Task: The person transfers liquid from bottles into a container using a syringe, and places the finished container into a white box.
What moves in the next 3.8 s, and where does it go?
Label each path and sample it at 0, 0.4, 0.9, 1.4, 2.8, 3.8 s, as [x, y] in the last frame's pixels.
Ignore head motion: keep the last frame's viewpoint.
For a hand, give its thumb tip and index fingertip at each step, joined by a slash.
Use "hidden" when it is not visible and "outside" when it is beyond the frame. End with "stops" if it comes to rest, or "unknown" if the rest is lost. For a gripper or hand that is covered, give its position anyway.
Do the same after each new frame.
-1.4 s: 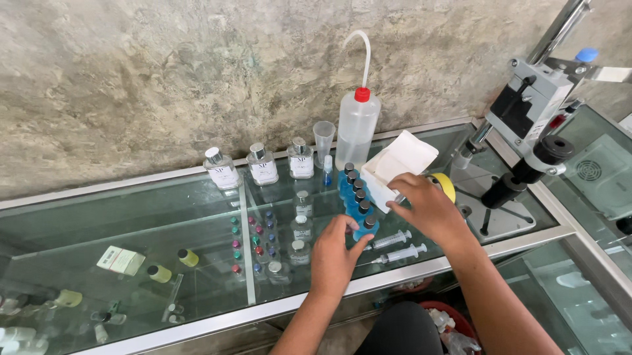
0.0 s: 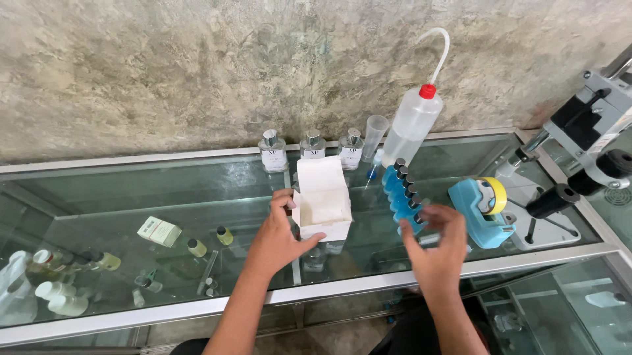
blue bottle with dark cap: [413, 223] [418, 228] [319, 204] [308, 216] stops
blue bottle with dark cap: [407, 209] [407, 209] [407, 209] [407, 209] [323, 208] [321, 213]
right hand: [394, 227]/[416, 213] [408, 228]/[432, 227] [323, 218]/[321, 191] [314, 219]/[309, 204] [319, 221]/[322, 200] [396, 198]/[424, 195]

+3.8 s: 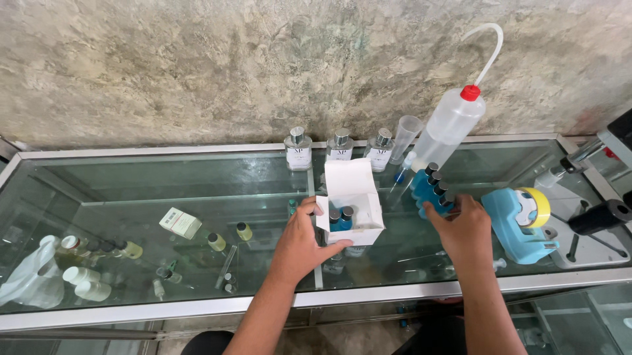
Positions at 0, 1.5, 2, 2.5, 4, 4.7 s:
blue bottle with dark cap: [439, 205] [360, 218] stops
blue bottle with dark cap: [432, 194] [432, 194] [434, 194] [415, 190] [372, 219] [372, 219]
blue bottle with dark cap: [427, 184] [427, 184] [427, 184] [427, 184] [427, 184] [439, 189]
left hand: [346, 245]/[318, 216] [344, 245]/[320, 214] [381, 231]/[364, 218] [393, 246]/[394, 218] [345, 246]/[332, 224] [336, 220]/[335, 207]
right hand: [425, 205]/[455, 203] [363, 223]/[356, 200] [417, 198]/[445, 192] [412, 208]/[419, 176] [421, 188]/[457, 167] [430, 194]/[445, 186]

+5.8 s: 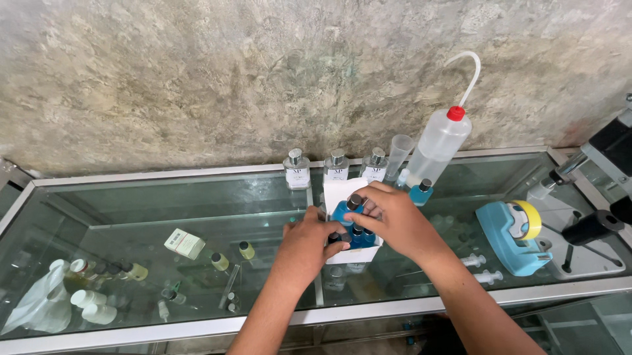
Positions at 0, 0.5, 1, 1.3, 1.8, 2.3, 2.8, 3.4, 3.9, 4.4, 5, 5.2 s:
white cardboard box: [352, 229] [350, 227] [350, 225] [354, 222] [354, 220] [352, 220] [353, 217] [347, 217] [350, 223] [352, 235] stops
blue bottle with dark cap: [347, 211] [340, 214] [339, 222] hidden hidden hidden [339, 222] [339, 222] [339, 222] [339, 222] hidden hidden
blue bottle with dark cap: [421, 192] [421, 192] [421, 192] [421, 192] [421, 193] [416, 183] [370, 203] [363, 216] [360, 223] [360, 223] hidden hidden
left hand: [342, 245]/[343, 233] [335, 244]/[334, 236] [334, 241]/[336, 230] [359, 229]/[357, 219] [363, 237]/[370, 223] [364, 240]/[371, 229] [381, 259]/[378, 228] [374, 261]/[377, 233] [338, 248]/[347, 222] [324, 220]/[319, 189] [341, 244]/[348, 228] [339, 241]/[349, 229]
right hand: [354, 216]/[353, 201] [340, 223]/[343, 208] [353, 222]/[349, 207] [429, 190]/[440, 167] [424, 204]/[422, 182] [419, 195]/[431, 172] [372, 213]/[369, 188] [368, 223]/[360, 207] [397, 210]/[384, 200] [376, 220]/[380, 192] [383, 230]/[360, 221] [383, 239]/[359, 221]

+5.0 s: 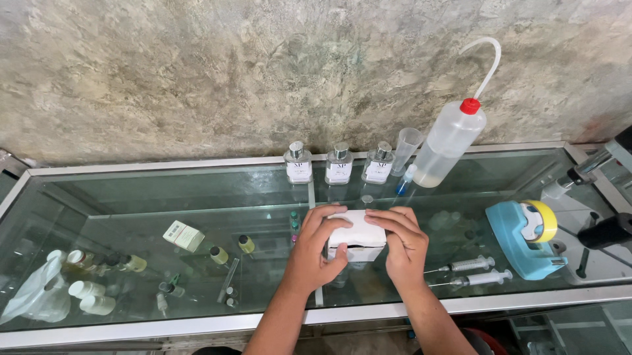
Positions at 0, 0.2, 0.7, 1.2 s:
left hand: [345, 243]/[353, 227] [343, 241]/[353, 228] [339, 231]/[350, 230] [343, 236]/[336, 204]
right hand: [390, 229]/[365, 219] [389, 239]/[365, 219] [371, 239]/[361, 226] [368, 239]/[360, 210]

